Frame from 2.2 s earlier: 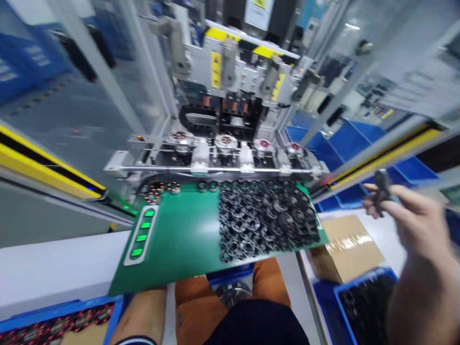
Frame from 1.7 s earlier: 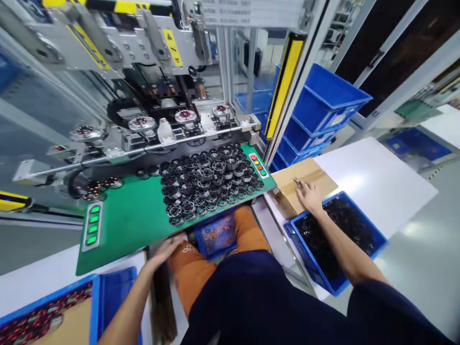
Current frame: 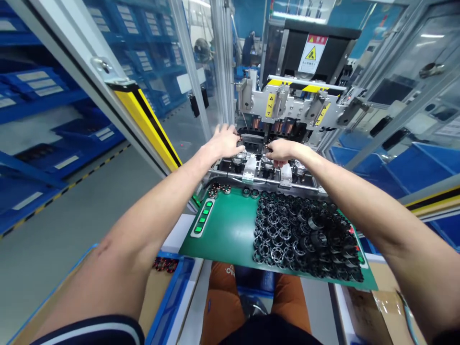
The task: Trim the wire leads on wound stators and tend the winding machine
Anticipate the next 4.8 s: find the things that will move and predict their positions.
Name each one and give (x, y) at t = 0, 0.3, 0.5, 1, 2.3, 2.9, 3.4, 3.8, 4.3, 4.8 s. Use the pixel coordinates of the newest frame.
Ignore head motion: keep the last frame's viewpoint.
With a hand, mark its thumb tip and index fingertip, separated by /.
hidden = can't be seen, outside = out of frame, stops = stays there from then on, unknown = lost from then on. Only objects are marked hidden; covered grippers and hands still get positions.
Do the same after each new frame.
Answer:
copper-wound stator: (239, 144) (226, 206) (223, 215) stops
copper-wound stator: (269, 149) (238, 208) (238, 217) (232, 212) stops
red-wound stator: (303, 164) (303, 164) (303, 164) (303, 164) (244, 201) (225, 218) (213, 217) (217, 218) stops
red-wound stator: (337, 170) (337, 170) (337, 170) (337, 170) (303, 200) (237, 217) (223, 218) stops
unwound black and silver stator core: hidden hidden hidden hidden hidden hidden hidden hidden (272, 235) (296, 284)
unwound black and silver stator core: hidden hidden hidden hidden hidden hidden hidden hidden (287, 231) (337, 293)
left hand: (244, 150)/(237, 145) (227, 214)/(221, 212) (221, 223)/(224, 218) (302, 172)/(302, 159) (248, 211)/(240, 210) (225, 229)/(225, 215) (214, 228)/(216, 211) (263, 260)/(262, 248) (275, 243)/(272, 235) (304, 310)/(292, 260)
right hand: (265, 161)/(266, 162) (243, 219)/(242, 214) (243, 227)/(239, 220) (336, 168)/(338, 161) (295, 227)/(300, 227) (239, 231)/(239, 214) (226, 235)/(228, 216) (281, 286)/(280, 280) (286, 238)/(285, 237) (329, 317)/(334, 272)

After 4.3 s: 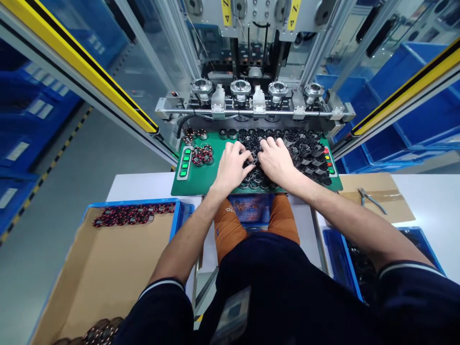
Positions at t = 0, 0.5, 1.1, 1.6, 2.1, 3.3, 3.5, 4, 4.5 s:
unwound black and silver stator core: (249, 161) (257, 166) (210, 179) (210, 181) (206, 171) (271, 73) (276, 77) (277, 80) (277, 81)
unwound black and silver stator core: (262, 153) (289, 163) (345, 183) (343, 181) (344, 179) (330, 72) (316, 85) (315, 84) (312, 84)
left hand: (253, 167)/(250, 161) (263, 180)/(254, 152) (213, 181)/(205, 173) (218, 183)/(210, 174) (214, 177)/(201, 165) (273, 87)/(272, 73) (277, 86)/(277, 75) (276, 93)/(277, 82) (276, 92)/(277, 82)
right hand: (261, 158)/(262, 160) (281, 179)/(289, 151) (341, 183)/(349, 179) (335, 183)/(343, 179) (342, 179)/(345, 177) (326, 84)/(325, 70) (314, 90)/(314, 79) (310, 95)/(310, 84) (304, 94)/(307, 86)

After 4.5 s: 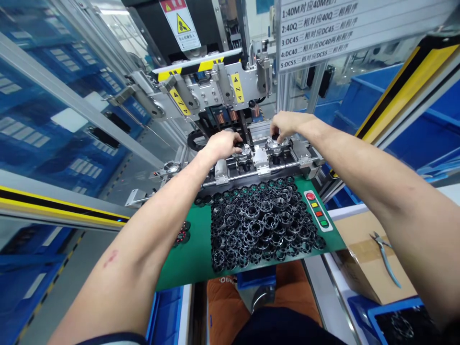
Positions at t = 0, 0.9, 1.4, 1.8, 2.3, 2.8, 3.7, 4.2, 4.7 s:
unwound black and silver stator core: hidden hidden (189, 244) (154, 285) (163, 277) (189, 270) (176, 267) (185, 271) (130, 192)
unwound black and silver stator core: hidden hidden (211, 232) outside (358, 246) (341, 238) (350, 242) (347, 241) (198, 199)
left hand: (240, 153)/(241, 143) (218, 224)/(214, 216) (199, 245)/(193, 242) (160, 297)/(156, 267) (173, 279)/(160, 255) (195, 275)/(187, 258) (186, 272)/(178, 254) (192, 275)/(187, 261) (137, 203)/(132, 183)
right hand: (271, 145)/(272, 137) (233, 199)/(235, 196) (210, 246)/(217, 241) outside/(210, 332) (347, 255)/(358, 230) (335, 246)/(341, 231) (339, 248)/(348, 231) (338, 248)/(346, 234) (207, 217)/(189, 195)

